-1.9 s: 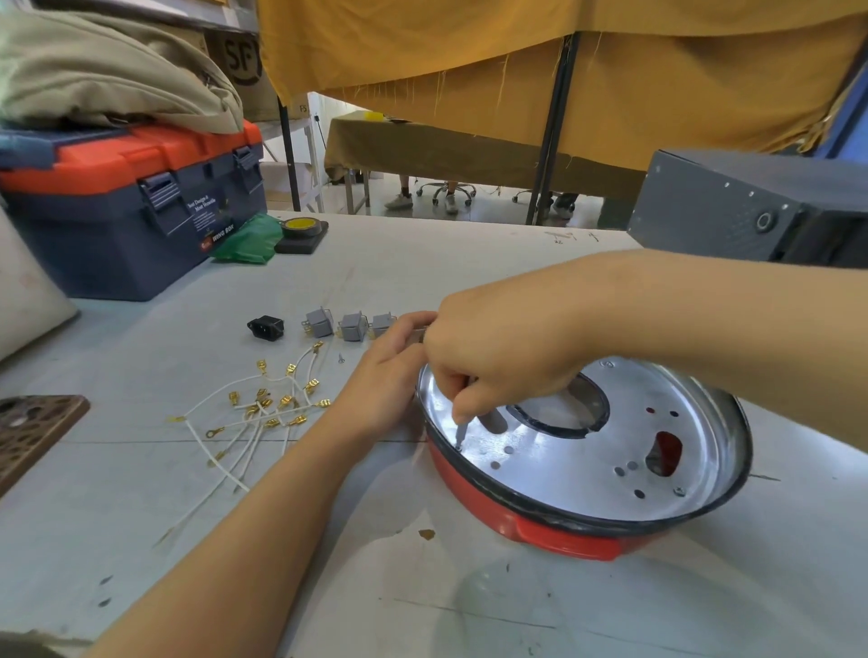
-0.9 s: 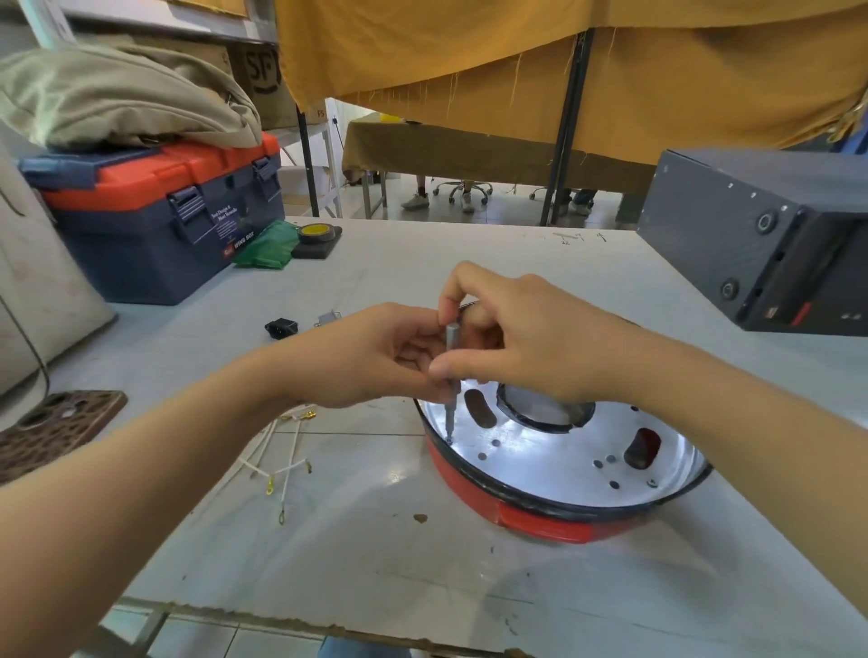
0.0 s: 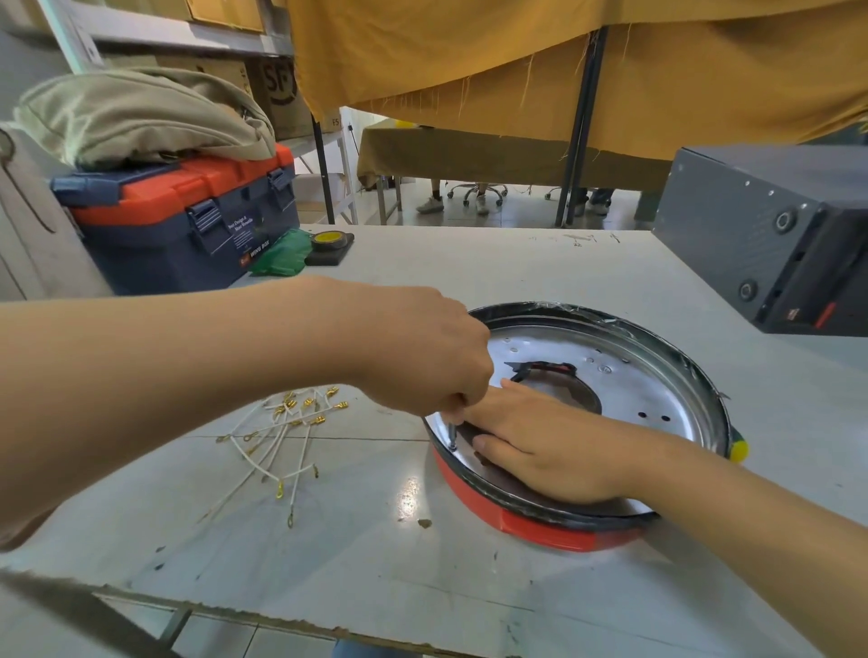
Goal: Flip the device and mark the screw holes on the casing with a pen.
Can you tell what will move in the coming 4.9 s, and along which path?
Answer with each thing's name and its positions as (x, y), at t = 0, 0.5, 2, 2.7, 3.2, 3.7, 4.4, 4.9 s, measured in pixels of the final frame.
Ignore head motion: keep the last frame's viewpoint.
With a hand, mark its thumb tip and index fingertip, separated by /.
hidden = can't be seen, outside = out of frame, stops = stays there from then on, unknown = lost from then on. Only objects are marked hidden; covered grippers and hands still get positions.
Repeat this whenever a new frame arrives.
silver pen-shaped screwdriver: (453, 423) (442, 404) (448, 416) (454, 429) (450, 419) (448, 417) (453, 422) (457, 417)
left hand: (464, 392)/(444, 393) (448, 408)/(450, 406) (475, 405)/(439, 397) (478, 417)/(450, 397) (483, 409)/(436, 381) (479, 408)/(428, 386) (464, 417)/(473, 403) (464, 414)/(478, 406)
right hand: (466, 431)/(446, 439) (483, 415)/(450, 410) (489, 418)/(444, 400) (489, 418)/(445, 405) (488, 420)/(446, 403) (489, 418)/(447, 399) (492, 418)/(450, 411) (492, 420)/(450, 412)

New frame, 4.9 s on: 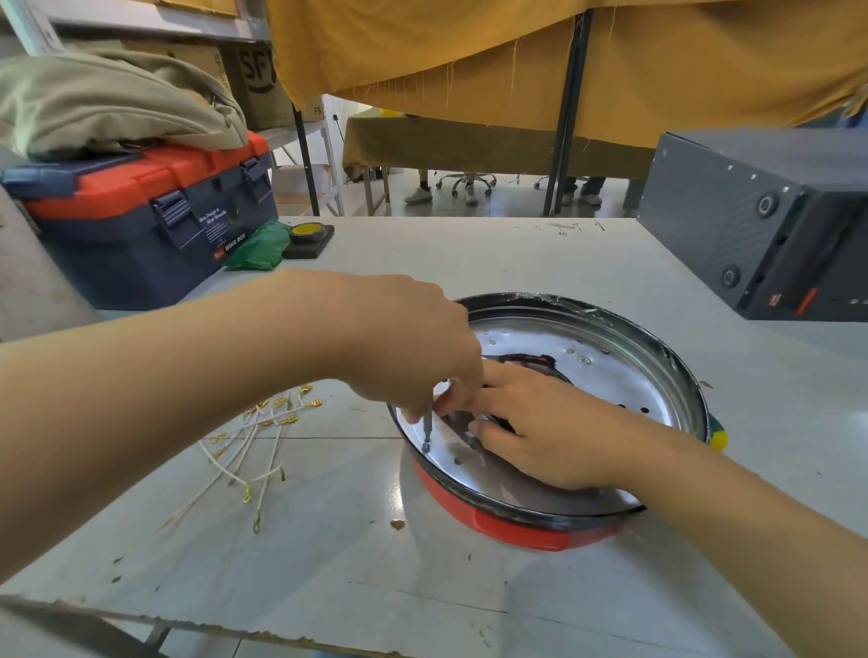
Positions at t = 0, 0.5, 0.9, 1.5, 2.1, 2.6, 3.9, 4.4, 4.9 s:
silver pen-shaped screwdriver: (429, 414) (423, 402) (421, 409) (417, 420) hidden hidden hidden (356, 293) (286, 315)
small silver screw: (426, 446) (426, 446) (426, 446) (426, 446) hidden hidden (438, 371) (402, 306) (357, 357)
left hand: (436, 410)/(452, 402) (434, 401)/(437, 398) (438, 404)/(442, 404) (435, 400)/(435, 411) (433, 412)/(439, 434) (436, 421)/(432, 431) (443, 362)/(435, 375) (397, 295)/(398, 301) (279, 326)/(306, 327)
right hand: (466, 415)/(424, 408) (465, 416)/(422, 402) (466, 417)/(421, 398) (466, 417)/(421, 400) (466, 422)/(437, 427) (463, 420)/(426, 415) (453, 374)/(444, 376) (401, 295)/(404, 299) (364, 346)/(361, 347)

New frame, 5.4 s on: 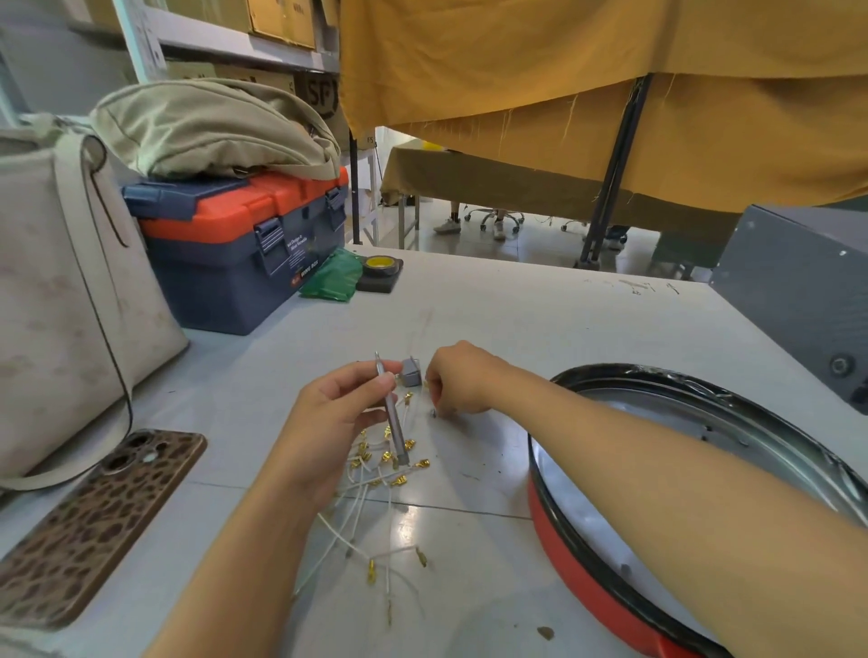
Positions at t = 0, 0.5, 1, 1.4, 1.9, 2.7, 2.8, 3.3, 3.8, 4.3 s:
round red casing with metal plate: (705, 516) (705, 516) (696, 527) (625, 515) (635, 517) (619, 513) (626, 518) (644, 523) (659, 520) (658, 519)
silver pen-shaped screwdriver: (392, 411) (474, 360) (661, 390) (690, 423) (667, 436) (637, 445) (625, 451) (566, 446) (559, 442) (554, 442)
left hand: (389, 376)/(407, 370) (446, 342)/(468, 347) (539, 435)/(549, 398) (522, 399)/(537, 371) (491, 427)/(494, 405) (480, 419)/(481, 395) (495, 399)/(485, 380) (507, 410)/(519, 373) (511, 391)/(531, 373) (510, 390)/(528, 375)
right hand: (441, 399)/(437, 392) (466, 381)/(439, 337) (658, 360)/(627, 395) (673, 412)/(651, 433) (647, 431)/(632, 444) (616, 453)/(597, 460) (605, 457)/(589, 465) (537, 450)/(546, 461) (533, 439)/(543, 452) (526, 438)/(539, 453)

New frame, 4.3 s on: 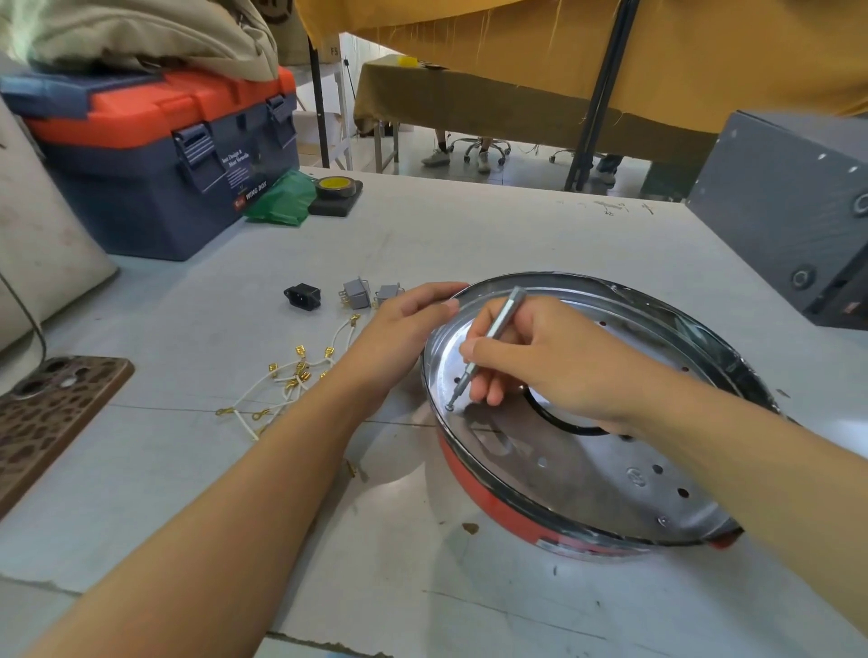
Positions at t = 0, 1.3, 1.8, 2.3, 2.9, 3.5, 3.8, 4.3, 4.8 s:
silver pen-shaped screwdriver: (486, 347) (469, 343) (456, 377) (455, 341) (452, 342) (463, 343) (462, 341) (455, 360) (462, 351)
left hand: (452, 302)/(473, 287) (459, 304)/(479, 295) (451, 310)/(480, 313) (453, 301)/(480, 297) (452, 301)/(479, 293) (454, 300)/(480, 290) (455, 301)/(482, 296) (456, 309)/(480, 321) (455, 309)/(474, 302)
right hand: (458, 345)/(469, 359) (443, 364)/(464, 371) (437, 372)/(461, 363) (428, 333)/(453, 338) (431, 321)/(441, 368) (437, 328)/(453, 372) (452, 359)/(458, 365) (410, 335)/(472, 357) (433, 344)/(479, 357)

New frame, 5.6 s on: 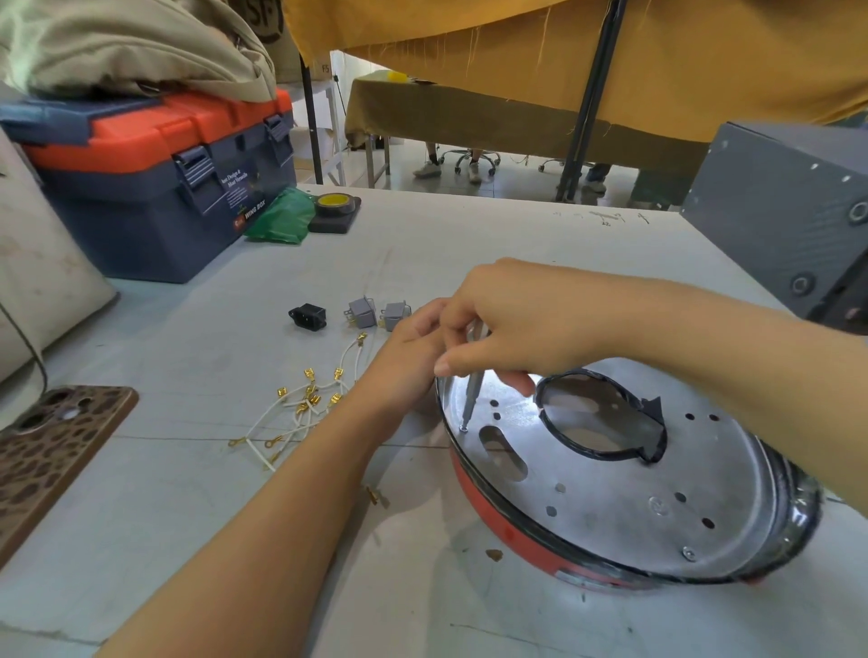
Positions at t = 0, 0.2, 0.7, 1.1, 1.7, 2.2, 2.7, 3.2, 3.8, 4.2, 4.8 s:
silver pen-shaped screwdriver: (476, 377) (476, 380) (486, 370) (493, 372) (495, 373) (484, 372) stops
left hand: (457, 336)/(480, 332) (466, 340)/(486, 350) (464, 355)/(487, 348) (476, 356)/(490, 330) (480, 350)/(496, 331) (488, 356)/(515, 361) (486, 344)/(514, 339) (486, 349)/(512, 359) (473, 357)/(502, 355) (474, 356)/(495, 356) (469, 350)/(482, 325)
right hand: (424, 359)/(462, 369) (438, 362)/(441, 374) (452, 374)/(454, 370) (461, 380)/(463, 374) (468, 383)/(470, 367) (449, 380)/(443, 360) (451, 371)/(447, 349) (448, 369)/(450, 359) (454, 380)/(456, 370) (451, 374)/(462, 376) (469, 384)/(470, 383)

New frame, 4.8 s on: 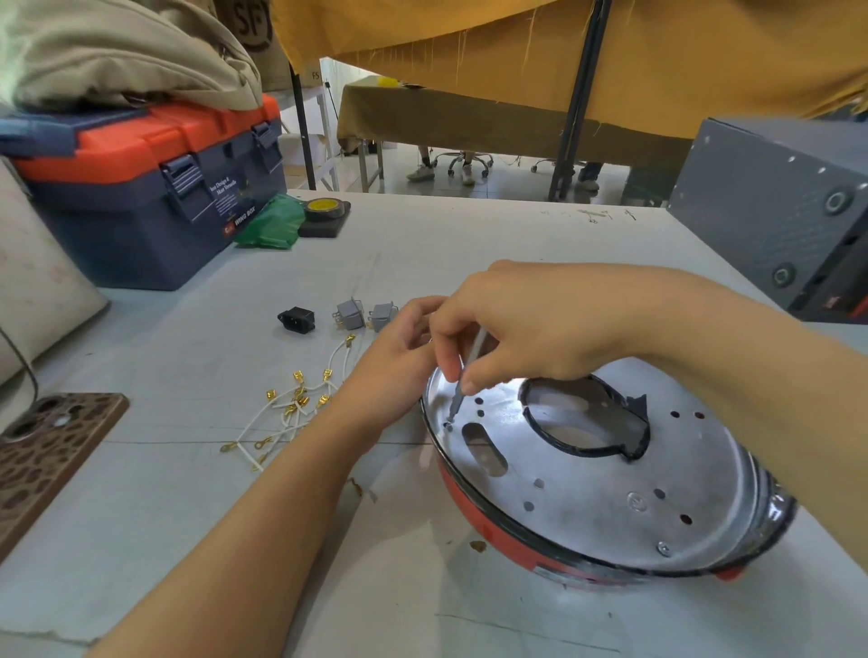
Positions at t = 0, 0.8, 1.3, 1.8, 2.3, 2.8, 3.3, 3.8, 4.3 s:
silver pen-shaped screwdriver: (467, 372) (479, 373) (483, 371) (483, 371) (481, 369) (485, 371) (489, 373) (494, 374) (503, 363)
left hand: (452, 348)/(465, 322) (453, 395)/(458, 400) (449, 396)/(456, 406) (454, 399)/(462, 404) (453, 390)/(458, 398) (456, 396)/(458, 405) (459, 404)/(459, 415) (459, 419)/(459, 406) (464, 405)/(468, 391)
right hand: (448, 380)/(450, 378) (457, 382)/(459, 384) (461, 385)/(462, 385) (460, 381)/(466, 385) (448, 381)/(463, 384) (456, 385)/(463, 389) (467, 385)/(460, 391) (482, 386)/(464, 401) (479, 375)/(468, 384)

